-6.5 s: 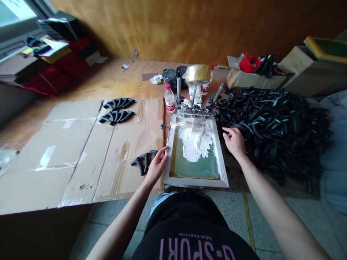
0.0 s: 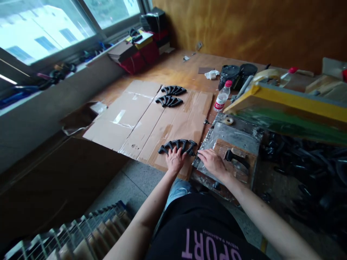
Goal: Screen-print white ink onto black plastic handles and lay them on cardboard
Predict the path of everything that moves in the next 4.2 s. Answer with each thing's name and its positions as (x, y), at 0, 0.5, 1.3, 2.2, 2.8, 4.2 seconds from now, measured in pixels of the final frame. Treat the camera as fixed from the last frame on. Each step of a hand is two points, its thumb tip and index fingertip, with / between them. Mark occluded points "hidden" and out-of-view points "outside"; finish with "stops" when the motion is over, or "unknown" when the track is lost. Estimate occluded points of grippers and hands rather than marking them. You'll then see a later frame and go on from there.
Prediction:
aluminium screen-printing frame with yellow edge: (293, 112) (293, 112) (293, 112) (300, 140) (248, 138) (230, 156)
ink-covered squeegee: hidden hidden hidden (277, 109) (277, 109) (239, 163)
black plastic handle: (191, 147) (188, 142) (174, 118) (177, 114) stops
black plastic handle: (184, 146) (181, 141) (169, 115) (172, 113) stops
black plastic handle: (178, 145) (171, 136) (162, 111) (169, 112) stops
black plastic handle: (171, 147) (164, 135) (157, 110) (164, 112) stops
black plastic handle: (164, 149) (159, 139) (152, 112) (159, 112) stops
left hand: (186, 153)/(182, 148) (180, 146)/(179, 148) (169, 125)/(168, 121) (222, 102)/(229, 100) (232, 109)/(238, 113) (214, 150)/(208, 143)
right hand: (199, 154)/(198, 153) (183, 144)/(186, 149) (175, 150)/(176, 141) (243, 161)/(236, 157) (241, 172)/(234, 168) (241, 164)/(237, 161)

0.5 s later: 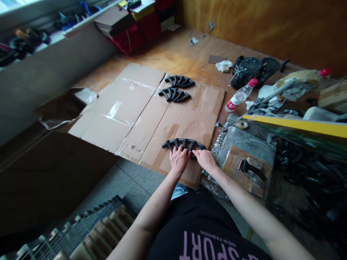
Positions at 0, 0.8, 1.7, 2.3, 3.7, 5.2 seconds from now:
aluminium screen-printing frame with yellow edge: (301, 130) (301, 130) (318, 153) (264, 146) (239, 162) (275, 127)
ink-covered squeegee: hidden hidden (326, 128) (326, 128) (260, 179) (298, 115)
black plastic handle: (199, 147) (182, 117) (184, 113) stops
black plastic handle: (191, 146) (177, 114) (180, 111) stops
black plastic handle: (184, 144) (171, 111) (176, 110) stops
black plastic handle: (177, 144) (165, 109) (170, 110) stops
black plastic handle: (169, 146) (158, 110) (164, 109) stops
black plastic handle: (252, 170) (252, 170) (251, 168) (252, 169) hidden (196, 158)
left hand: (190, 152)/(187, 153) (176, 125)/(175, 120) (277, 119)/(274, 113) (299, 135)/(291, 134) (232, 163)/(223, 151) (209, 150)/(205, 156)
right hand: (193, 150)/(195, 154) (183, 154)/(184, 143) (266, 178)/(257, 171) (262, 189)/(253, 183) (264, 181)/(259, 177) (338, 187)/outside

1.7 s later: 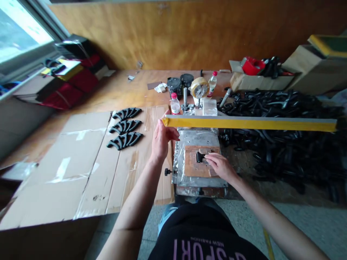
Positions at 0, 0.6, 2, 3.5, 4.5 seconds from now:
aluminium screen-printing frame with yellow edge: (239, 123) (207, 135) (202, 156) (200, 120) (202, 156)
ink-covered squeegee: (209, 108) (209, 108) (206, 163) (206, 106) (206, 142)
black plastic handle: (203, 157) (205, 157) hidden (160, 174) (160, 169)
left hand: (163, 123)/(172, 117) (172, 129)/(181, 127) (183, 161)/(178, 155) (162, 161)/(162, 167) (182, 163)/(178, 156)
right hand: (208, 160)/(203, 158) (210, 169)/(205, 168) (207, 163)/(204, 162) (250, 140)/(255, 136) (205, 146)/(205, 143)

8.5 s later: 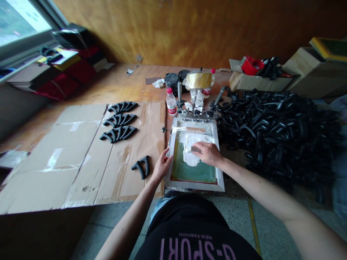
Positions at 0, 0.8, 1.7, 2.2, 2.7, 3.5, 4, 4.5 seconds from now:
aluminium screen-printing frame with yellow edge: (195, 153) (217, 115) stops
ink-covered squeegee: (195, 149) (204, 102) stops
black plastic handle: hidden (190, 153) (181, 160) hidden hidden (195, 165) (195, 165) (196, 162)
white wiping cloth: hidden hidden (218, 115) (219, 110) (220, 106) (202, 154) (193, 155) (192, 146)
left hand: (173, 156)/(170, 149) (189, 156)/(192, 159) (189, 161)/(186, 162) unknown
right hand: (192, 153)/(191, 150) (197, 154)/(196, 155) (217, 114)/(217, 114) unknown

